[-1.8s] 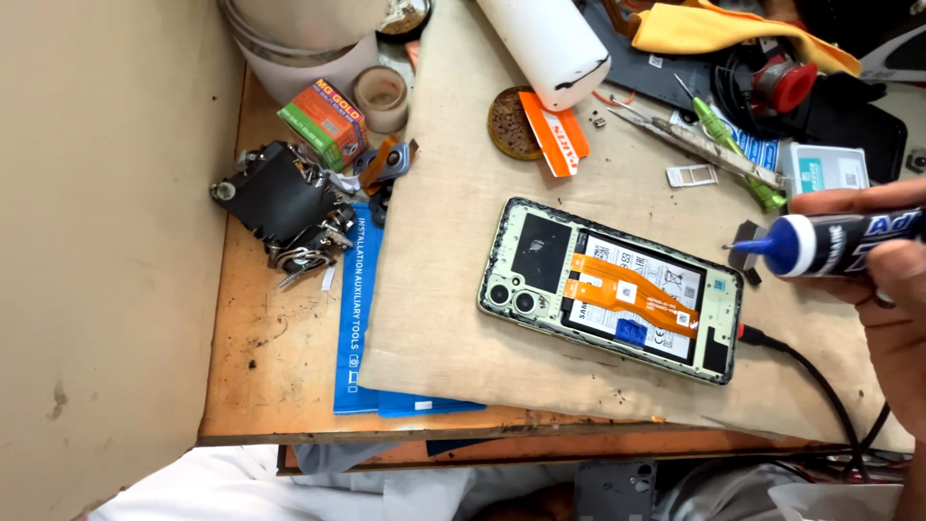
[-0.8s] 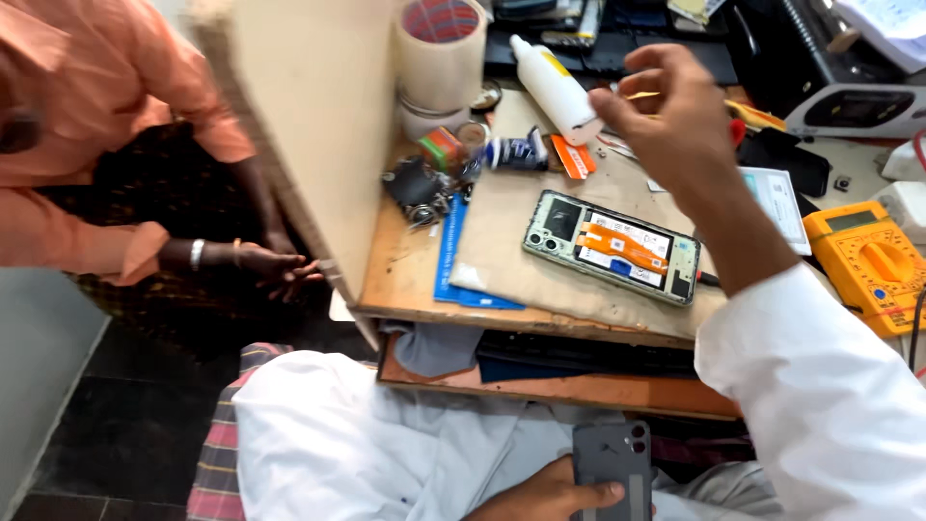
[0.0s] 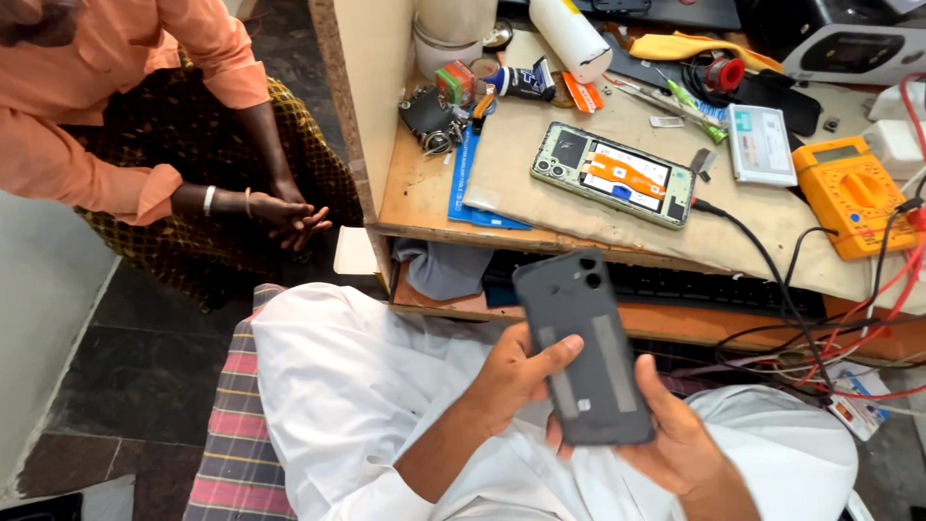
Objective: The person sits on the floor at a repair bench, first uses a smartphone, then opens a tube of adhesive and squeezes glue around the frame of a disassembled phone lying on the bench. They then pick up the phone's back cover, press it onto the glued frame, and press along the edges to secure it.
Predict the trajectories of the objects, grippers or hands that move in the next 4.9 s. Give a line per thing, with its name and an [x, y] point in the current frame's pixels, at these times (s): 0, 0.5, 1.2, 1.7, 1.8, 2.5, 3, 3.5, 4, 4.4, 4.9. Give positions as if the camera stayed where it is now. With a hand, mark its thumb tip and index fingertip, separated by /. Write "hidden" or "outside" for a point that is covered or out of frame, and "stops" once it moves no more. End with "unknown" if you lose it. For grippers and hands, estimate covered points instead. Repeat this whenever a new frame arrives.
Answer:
black adhesive tube with blue nozzle: [522, 81] [522, 81] [522, 81] [522, 81] [522, 81] [522, 81] [522, 81] [522, 81] [522, 81] [511, 76] [573, 195]
green phone back cover with grey inside: [583, 349] [626, 163] [607, 154] [608, 143] [629, 125] [791, 119] [772, 225] [759, 246] [503, 207] stops
left hand: [573, 342]/[589, 336] [527, 200]/[521, 176] [544, 178]/[535, 145] [542, 176]/[532, 134] [536, 172]/[523, 127] [520, 173]/[512, 138] [510, 197]/[499, 168] [508, 197]/[501, 169] [485, 204]/[484, 179] [492, 199]/[501, 168] [498, 190]/[509, 185]
right hand: [655, 354]/[568, 355] [632, 208]/[640, 152] [617, 202]/[624, 152] [625, 188]/[632, 142] [659, 163]/[663, 124] [831, 132]/[786, 118] [800, 200]/[783, 198] [724, 240]/[701, 240] [561, 80]/[580, 72] [530, 73]/[549, 69] [588, 166]/[579, 149]

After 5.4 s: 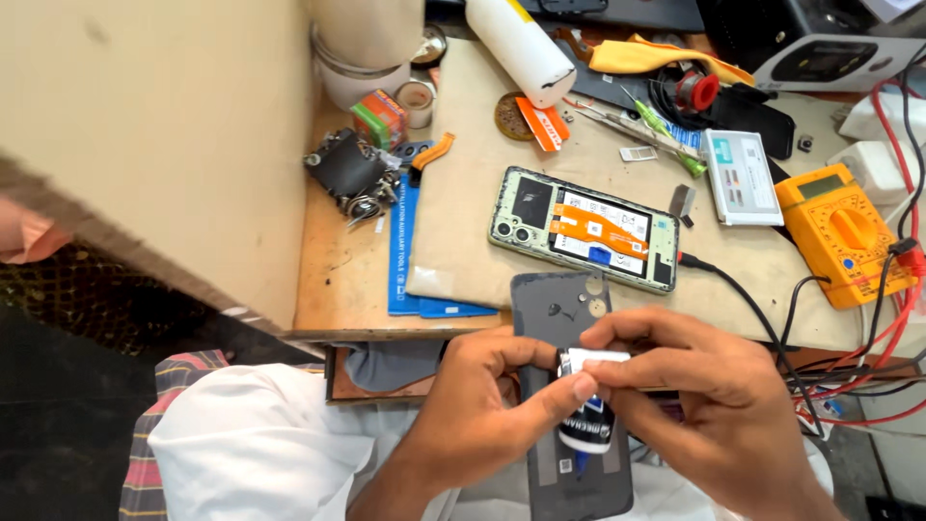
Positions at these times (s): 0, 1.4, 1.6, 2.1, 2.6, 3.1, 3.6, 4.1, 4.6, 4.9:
black adhesive tube with blue nozzle: [586, 405] [667, 164] [671, 163] [678, 168] [690, 172] [758, 218] [714, 176] [707, 175] [748, 199] [813, 182]
green phone back cover with grey inside: [567, 391] [403, 264] [404, 264] [403, 263] [398, 266] [390, 263] [381, 270] stops
left hand: [583, 393]/[582, 381] [401, 280]/[395, 264] [402, 279]/[396, 263] [401, 276]/[395, 260] [396, 281]/[390, 264] [384, 266]/[381, 268] [372, 271]/[368, 269] stops
right hand: [613, 399]/[595, 372] [695, 175]/[687, 150] [694, 172]/[688, 146] [700, 180]/[699, 157] [710, 182]/[710, 160] [757, 219]/[753, 200] [733, 185]/[731, 161] [718, 183]/[717, 159] [765, 214]/[766, 190] [822, 185]/[819, 168]

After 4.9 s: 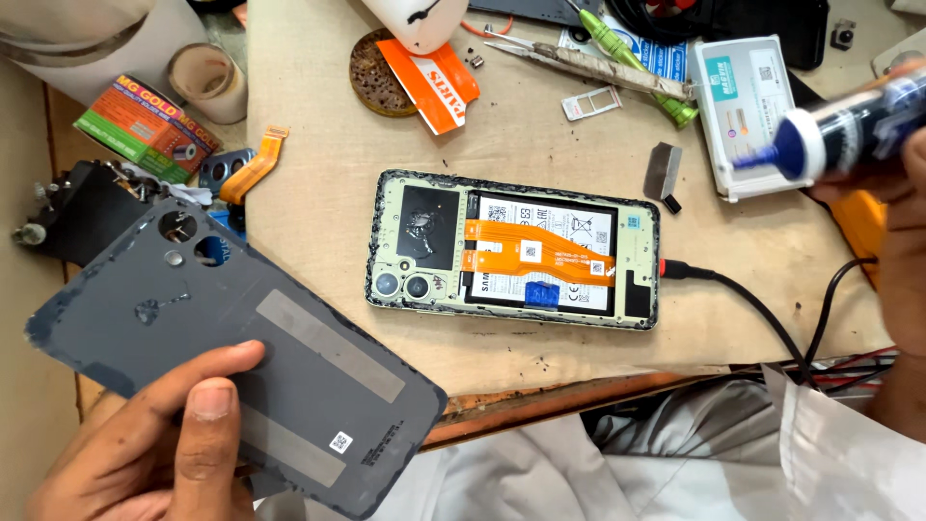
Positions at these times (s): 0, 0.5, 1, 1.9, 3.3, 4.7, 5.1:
black adhesive tube with blue nozzle: [857, 130] [627, 30] stops
green phone back cover with grey inside: [237, 355] [309, 378] [380, 339] [519, 262] [526, 284] hidden hidden
light green smartphone body: [512, 250] [512, 250] [512, 250] [512, 250] [520, 278] [560, 399] [556, 429]
left hand: [221, 376]/[229, 359] [291, 427]/[276, 395] [391, 485]/[389, 476] [421, 366]/[388, 300] [450, 341]/[440, 287] [566, 433]/[549, 346] [583, 472]/[563, 391]
right hand: [866, 128]/[860, 97] [795, 71]/[768, 79] [800, 397]/[762, 263] [525, 329]/[508, 227] [558, 392]/[520, 263] [656, 495]/[684, 356] [634, 518]/[656, 380]

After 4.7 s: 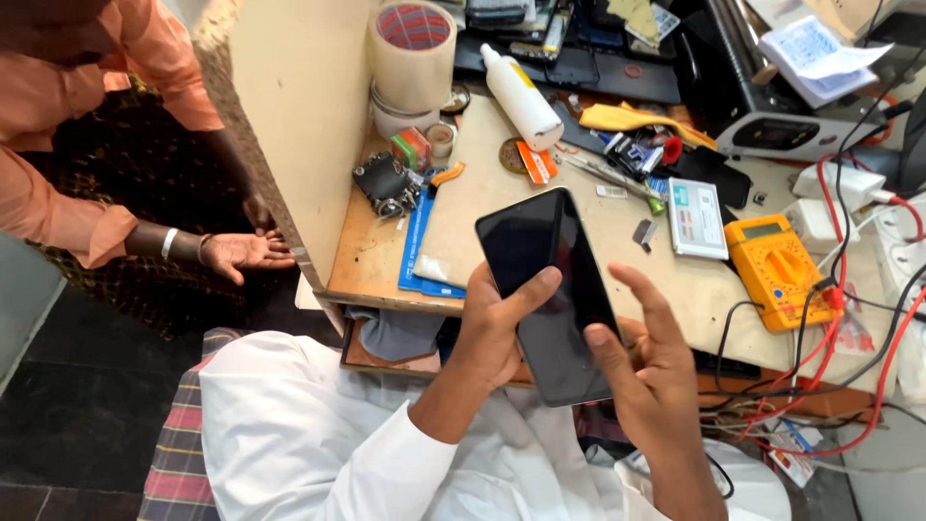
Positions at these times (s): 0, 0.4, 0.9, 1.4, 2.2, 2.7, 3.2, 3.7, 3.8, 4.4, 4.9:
green phone back cover with grey inside: hidden hidden hidden hidden [584, 275] [576, 278] [571, 293] [563, 300] [564, 298] [575, 303] [445, 488]
light green smartphone body: [551, 297] [546, 312] [551, 317] [551, 320] [584, 284] [576, 288] [571, 297] [563, 302] [564, 300] [576, 305] [444, 488]
left hand: [550, 278]/[552, 251] [554, 289]/[553, 264] [559, 292]/[560, 268] [560, 296]/[560, 273] [540, 300]/[544, 268] [542, 303]/[547, 281] [517, 339]/[530, 309] [530, 342]/[547, 288] [528, 342]/[544, 289] [516, 337]/[479, 278] [402, 471]/[411, 450]
right hand: [589, 332]/[616, 267] [577, 353]/[602, 286] [572, 366]/[608, 292] [570, 371]/[606, 297] [643, 299]/[636, 271] [610, 308]/[606, 286] [558, 342]/[562, 309] [602, 373]/[643, 304] [596, 365]/[642, 291] [604, 344]/[620, 265] outside/[500, 496]

